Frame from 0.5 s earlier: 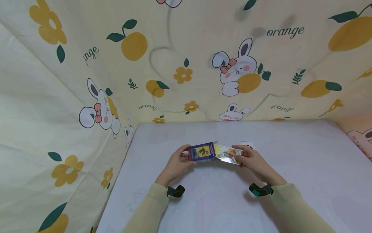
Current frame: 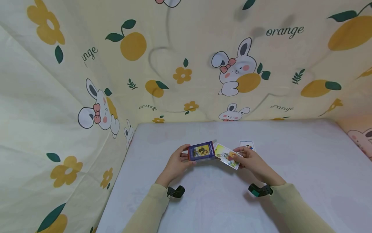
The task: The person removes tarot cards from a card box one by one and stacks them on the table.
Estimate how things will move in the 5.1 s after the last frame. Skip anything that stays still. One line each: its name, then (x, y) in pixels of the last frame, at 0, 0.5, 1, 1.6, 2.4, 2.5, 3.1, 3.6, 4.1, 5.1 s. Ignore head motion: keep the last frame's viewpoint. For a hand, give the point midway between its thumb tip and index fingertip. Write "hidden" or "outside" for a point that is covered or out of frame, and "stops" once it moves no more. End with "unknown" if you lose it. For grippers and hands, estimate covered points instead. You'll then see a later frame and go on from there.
yellow tarot card with orange figures: (228, 157) (231, 156) (247, 147) (250, 147) (249, 149) (250, 149) (250, 150) (249, 150) (249, 151) (248, 147)
right hand: (235, 155) (238, 156) (252, 149) (256, 149) (256, 150) (257, 151) (257, 154) (256, 154) (258, 153) (235, 148)

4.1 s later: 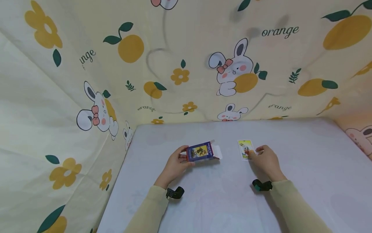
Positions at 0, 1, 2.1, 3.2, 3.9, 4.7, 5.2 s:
purple tarot card box: (199, 152) (204, 155) (208, 158) (207, 157) (203, 155) (202, 153) (200, 153)
yellow tarot card with orange figures: (247, 150) (241, 146) stops
left hand: (195, 154) (198, 156) (202, 159) (201, 159) (198, 157) (197, 155) (195, 154)
right hand: (257, 152) (233, 148) (224, 156) (228, 155) (236, 150) (235, 155) (237, 156)

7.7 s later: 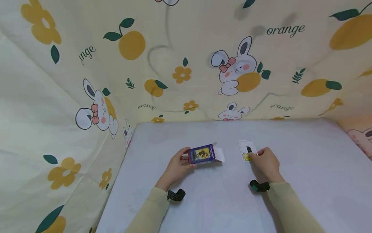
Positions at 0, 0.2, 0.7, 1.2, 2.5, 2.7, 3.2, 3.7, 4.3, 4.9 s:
purple tarot card box: (202, 154) (204, 155) (204, 155) (202, 155) (206, 157) (206, 158) (207, 159) (207, 159) (204, 158) (203, 157)
right hand: (258, 156) (257, 155) (257, 156) (259, 153) (228, 155) (226, 156) (224, 158) (224, 160) (230, 154) (236, 151)

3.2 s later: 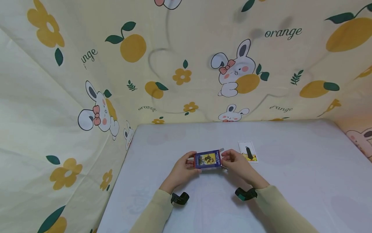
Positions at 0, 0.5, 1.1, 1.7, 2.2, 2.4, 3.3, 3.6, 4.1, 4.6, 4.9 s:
white tarot card with blue and orange picture: hidden (222, 157) (224, 157) (227, 155) (228, 157) (228, 157) (236, 154) (241, 151) (245, 149) (250, 146) (249, 147)
right hand: (224, 158) (224, 160) (230, 155) (236, 151) (237, 151) (235, 152) (244, 152) (246, 149) (252, 147) (257, 146) (257, 148)

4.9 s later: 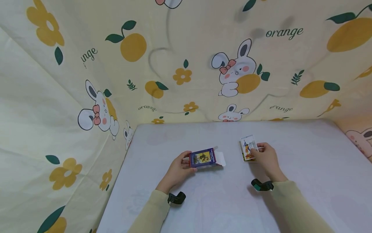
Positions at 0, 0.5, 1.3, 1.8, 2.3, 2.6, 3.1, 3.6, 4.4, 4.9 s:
right hand: (257, 148) (255, 149) (256, 154) (255, 154) (254, 147) (239, 147) (227, 154) (224, 161) (223, 161) (227, 157)

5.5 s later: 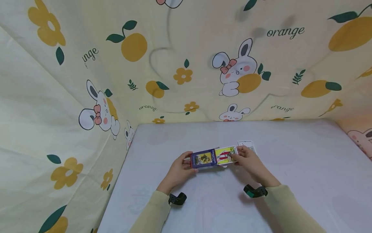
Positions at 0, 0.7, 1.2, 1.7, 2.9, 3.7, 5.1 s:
yellow tarot card with red robed figure: (227, 155) (227, 158) (229, 159) (233, 160) (251, 147) (250, 147) (248, 149)
right hand: (235, 152) (233, 154) (232, 156) (239, 157) (260, 146) (258, 147) (253, 152)

